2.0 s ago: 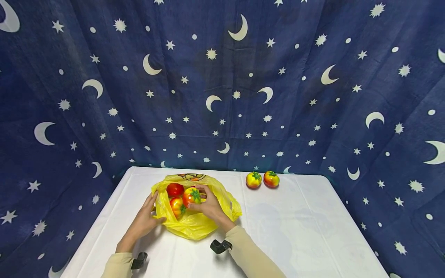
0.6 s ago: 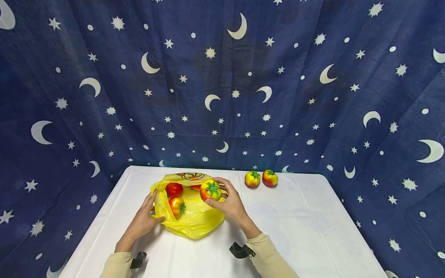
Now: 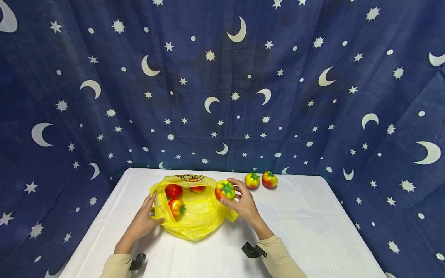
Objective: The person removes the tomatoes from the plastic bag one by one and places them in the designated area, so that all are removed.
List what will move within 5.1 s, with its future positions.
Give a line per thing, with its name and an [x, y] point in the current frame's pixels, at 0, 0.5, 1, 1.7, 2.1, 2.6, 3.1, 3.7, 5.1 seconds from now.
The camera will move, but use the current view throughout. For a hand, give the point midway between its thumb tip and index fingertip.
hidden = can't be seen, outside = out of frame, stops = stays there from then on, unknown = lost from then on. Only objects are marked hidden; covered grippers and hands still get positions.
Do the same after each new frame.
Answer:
red-yellow tomato: [225, 191] [236, 191] [248, 192] [258, 192] [265, 192] [275, 190] [283, 189] [287, 187] [286, 184]
right hand: [225, 190] [236, 190] [248, 190] [259, 191] [267, 191] [277, 189] [286, 188] [290, 185] [295, 183]

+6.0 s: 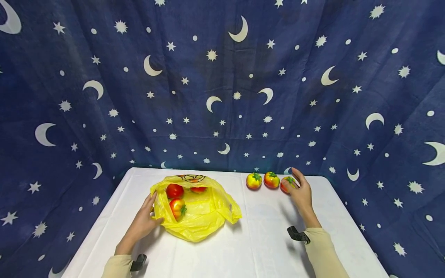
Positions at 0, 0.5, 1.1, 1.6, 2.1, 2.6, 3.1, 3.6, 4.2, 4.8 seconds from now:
right hand: [290, 175] [280, 174] [256, 179] [234, 186] [215, 192] [202, 197] [190, 201] [183, 205] [177, 208] [176, 208]

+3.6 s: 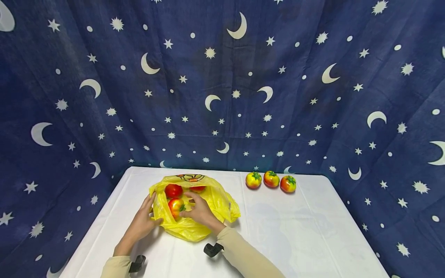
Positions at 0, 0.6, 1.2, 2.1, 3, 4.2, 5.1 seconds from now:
red-yellow tomato: [177, 207] [177, 206] [178, 207] [182, 204] [185, 199] [216, 187] [234, 185]
right hand: [181, 205] [175, 207] [175, 208] [178, 203] [184, 199] [216, 185] [234, 185]

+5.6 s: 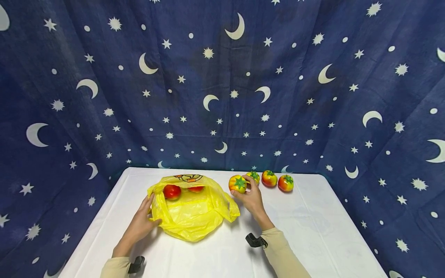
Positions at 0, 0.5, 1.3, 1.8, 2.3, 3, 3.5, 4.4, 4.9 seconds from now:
right hand: [239, 185] [242, 186] [243, 191] [243, 191] [246, 193] [248, 180] [236, 181] [200, 198] [191, 197]

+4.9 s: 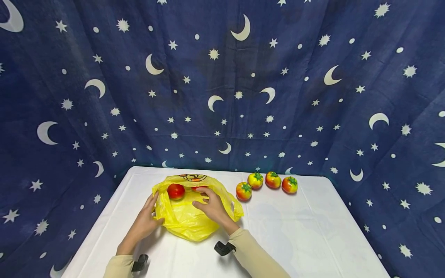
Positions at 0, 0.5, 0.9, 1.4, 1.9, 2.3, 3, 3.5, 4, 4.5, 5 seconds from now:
red-yellow tomato: [199, 188] [199, 188] [199, 188] [199, 186] [197, 187] [197, 189] [193, 193] [195, 193] [199, 193] [204, 193] [215, 191]
right hand: [195, 196] [196, 192] [201, 188] [200, 188] [201, 189] [200, 191] [196, 192] [197, 191] [200, 191] [206, 190] [216, 188]

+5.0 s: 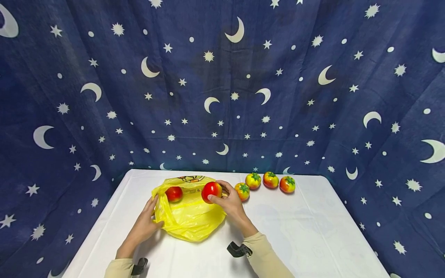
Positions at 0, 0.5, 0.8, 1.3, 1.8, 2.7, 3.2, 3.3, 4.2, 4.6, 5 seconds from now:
red-yellow tomato: [212, 192] [220, 192] [224, 192] [235, 190] [243, 192] [254, 192] [258, 192] [258, 192] stops
right hand: [213, 189] [219, 188] [224, 188] [235, 188] [242, 189] [255, 191] [261, 192] stops

